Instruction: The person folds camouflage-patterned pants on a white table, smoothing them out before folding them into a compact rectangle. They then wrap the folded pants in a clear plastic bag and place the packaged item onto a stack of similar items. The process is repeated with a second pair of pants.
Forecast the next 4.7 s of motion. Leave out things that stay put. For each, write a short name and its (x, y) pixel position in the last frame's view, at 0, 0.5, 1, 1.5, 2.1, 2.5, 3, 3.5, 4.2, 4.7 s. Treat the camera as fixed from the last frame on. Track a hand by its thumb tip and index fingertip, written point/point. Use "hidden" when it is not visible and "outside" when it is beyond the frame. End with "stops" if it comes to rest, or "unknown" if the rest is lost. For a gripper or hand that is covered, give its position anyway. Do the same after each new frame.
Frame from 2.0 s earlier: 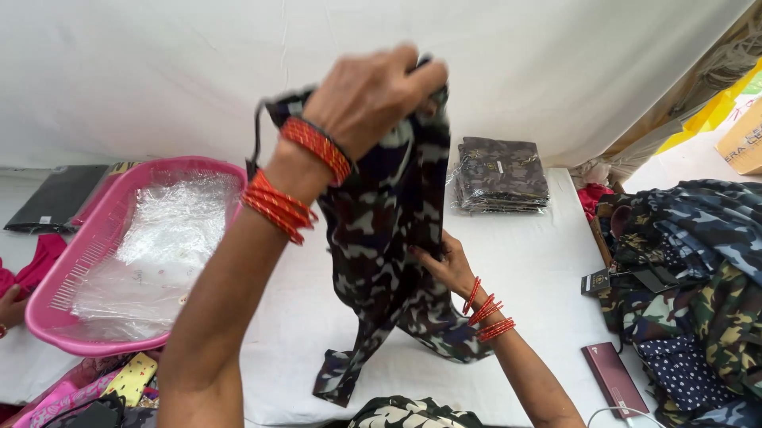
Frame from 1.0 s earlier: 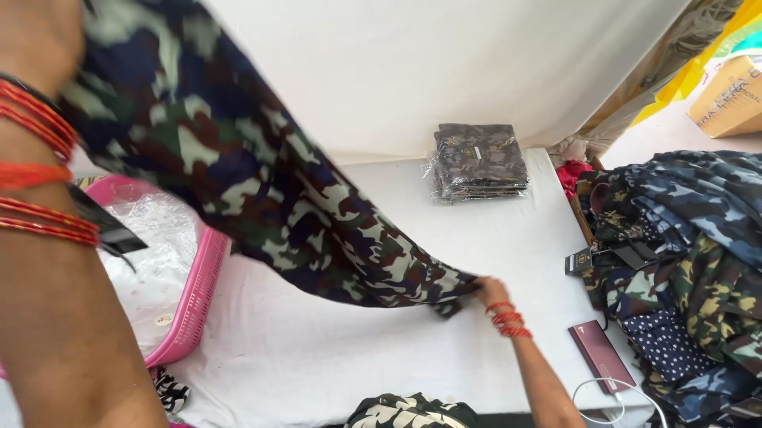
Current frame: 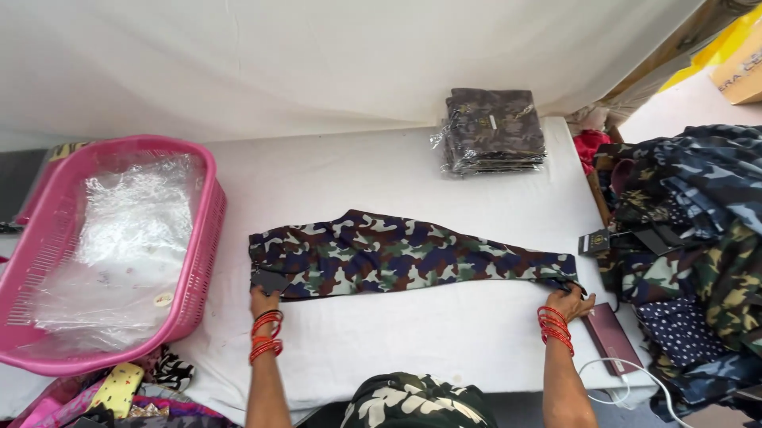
camouflage pants with black tag: (399, 253) (405, 253) (406, 262) (399, 252) (422, 294) (417, 303) (413, 306) (409, 307) (419, 306) (418, 306)
left hand: (276, 289)/(259, 283) (280, 287)/(279, 297) (274, 288)/(269, 290) (229, 259)/(222, 259) (276, 342)/(264, 345) (271, 352)/(253, 354) (390, 330)/(380, 307) (371, 343)/(358, 317) (361, 274)/(351, 251) (325, 357)/(306, 336)
right hand: (561, 291)/(568, 285) (567, 290)/(567, 299) (575, 287)/(587, 291) (602, 226)/(608, 219) (598, 288)/(612, 285) (598, 297)/(618, 285) (433, 329)/(435, 298) (554, 277)/(573, 260) (517, 296)/(538, 282) (515, 288)/(531, 271)

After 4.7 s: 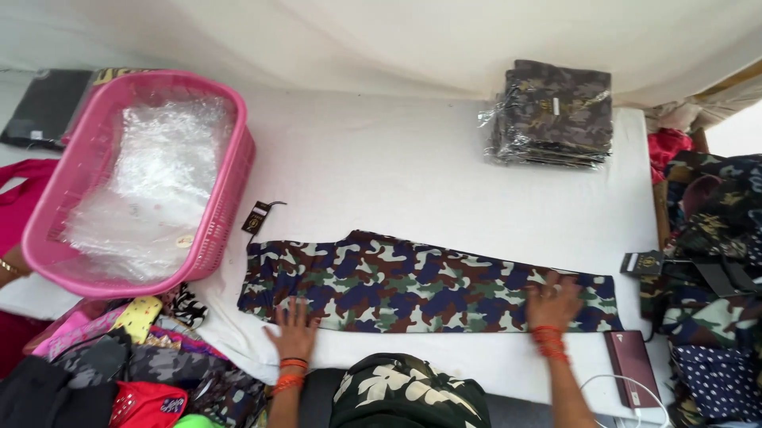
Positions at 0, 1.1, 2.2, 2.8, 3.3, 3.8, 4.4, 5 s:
maroon power bank with white cable: (632, 369) (632, 369) (632, 369) (651, 362) (672, 379) (669, 389) stops
left hand: (323, 321)/(307, 298) (256, 301)/(234, 300) (361, 295)/(344, 273) (357, 307)/(344, 277) (356, 308)/(342, 279) (359, 310)/(350, 286) (350, 296)/(342, 283) (357, 245)/(363, 235)
right hand: (531, 289)/(552, 275) (508, 313)/(529, 297) (528, 291)/(556, 273) (618, 355)/(665, 338) (634, 365)/(678, 360) (488, 293)/(513, 271) (600, 296)/(635, 295) (591, 311)/(634, 288)

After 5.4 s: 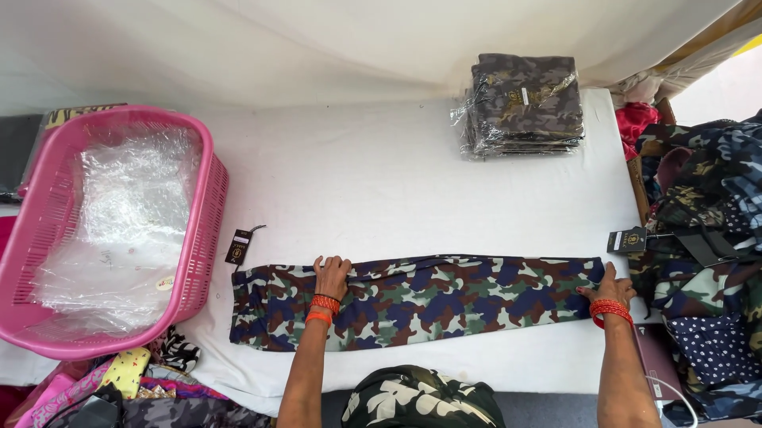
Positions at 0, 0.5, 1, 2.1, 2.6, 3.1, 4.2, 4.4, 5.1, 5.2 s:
camouflage pants with black tag: (414, 301) (408, 302) (405, 301) (404, 290) (400, 292) (397, 287) (399, 295) (409, 294) (452, 283) (450, 285)
left hand: (338, 275)/(346, 269) (364, 278)/(357, 268) (384, 289)/(371, 261) (487, 398)/(496, 347) unknown
right hand: (575, 292)/(610, 262) (437, 286)/(447, 253) (390, 288)/(395, 254) (579, 277)/(610, 274) (573, 280)/(605, 275) (573, 279)/(596, 277) (421, 326)/(430, 291) (441, 310)/(452, 281) (507, 298)/(516, 278) (499, 299)/(516, 278)

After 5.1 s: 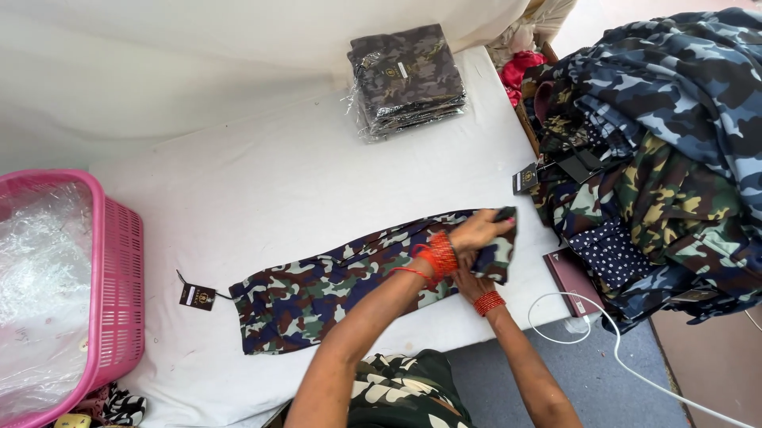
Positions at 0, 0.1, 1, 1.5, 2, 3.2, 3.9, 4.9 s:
camouflage pants with black tag: (387, 271) (384, 274) (365, 285) (361, 286) (355, 287) (300, 284) (305, 291) (297, 297)
left hand: (514, 222)/(509, 233) (477, 219)/(477, 227) (354, 279)/(347, 267) (355, 294)/(336, 270) (372, 282)/(356, 262) (360, 302)/(356, 283) (354, 340)/(364, 325) (257, 303)/(226, 295)
right hand: (448, 272)/(454, 251) (439, 275)/(452, 251) (439, 292)/(445, 281) (441, 294)/(448, 284) (465, 282)/(470, 288) (302, 273)/(310, 249) (251, 315)/(258, 291) (350, 294)/(359, 275)

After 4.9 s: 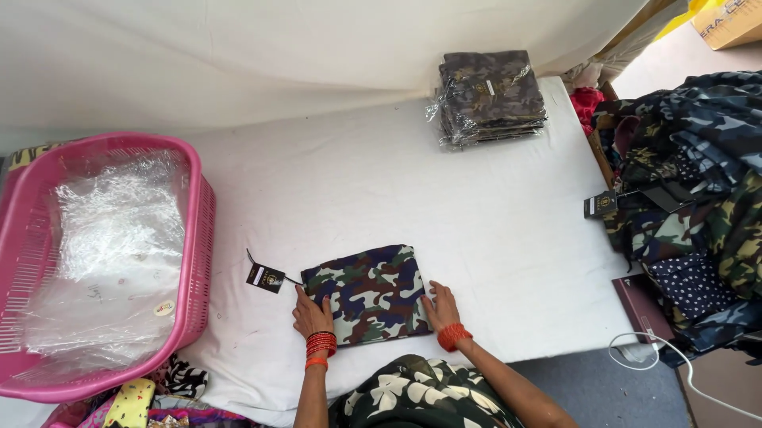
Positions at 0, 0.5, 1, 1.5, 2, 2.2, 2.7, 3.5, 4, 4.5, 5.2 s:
camouflage pants with black tag: (367, 295) (389, 287) (452, 261) (456, 261) (451, 262) (451, 268) stops
left hand: (326, 296)/(296, 285) (363, 308)/(354, 308) (406, 324)/(405, 317) (380, 333)/(375, 319) (402, 346)/(399, 329) (415, 338)/(415, 318) (410, 273)/(421, 252) (403, 296)/(405, 294) (409, 271)/(409, 276) (417, 263)/(434, 245) (409, 285)/(398, 277)
right hand: (421, 298)/(430, 281) (433, 273)/(437, 257) (455, 268)/(455, 243) (449, 312)/(445, 291) (430, 315)/(424, 301) (433, 329)/(424, 302) (455, 311)/(451, 298) (439, 312)/(428, 280) (442, 306)/(451, 265) (439, 310)/(432, 275) (461, 303)/(485, 279)

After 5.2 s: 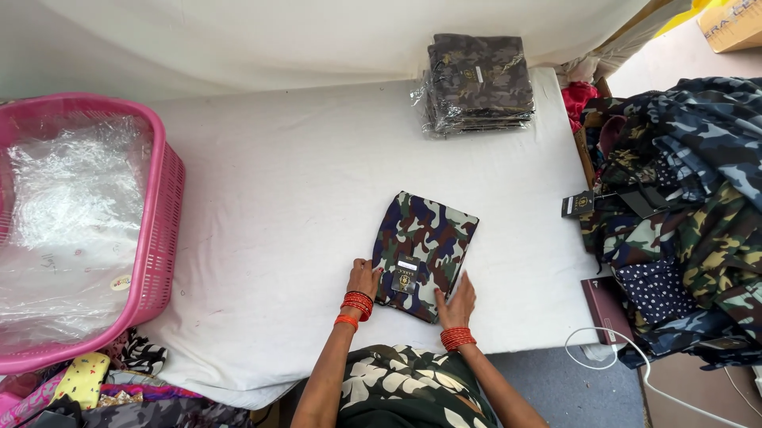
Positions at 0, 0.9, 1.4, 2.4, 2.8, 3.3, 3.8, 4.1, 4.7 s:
camouflage pants with black tag: (424, 254) (433, 265) stops
clear plastic bag: hidden hidden hidden (84, 213) (77, 204) (362, 233) (342, 263) (340, 265) (332, 261)
left hand: (379, 268)/(369, 259) (432, 313)/(418, 296) (244, 242)/(242, 231) (140, 276)/(132, 274) (104, 249)/(98, 250) (350, 302)/(344, 310) (267, 299)/(276, 275) (343, 313)/(331, 288) (298, 294)/(298, 269)
right hand: (429, 289)/(454, 267) (465, 281)/(483, 258) (425, 311)/(422, 288) (422, 309)/(421, 285) (422, 310)/(422, 286) (426, 303)/(430, 280) (440, 260)/(442, 247) (422, 253)/(433, 237) (394, 296)/(392, 277)

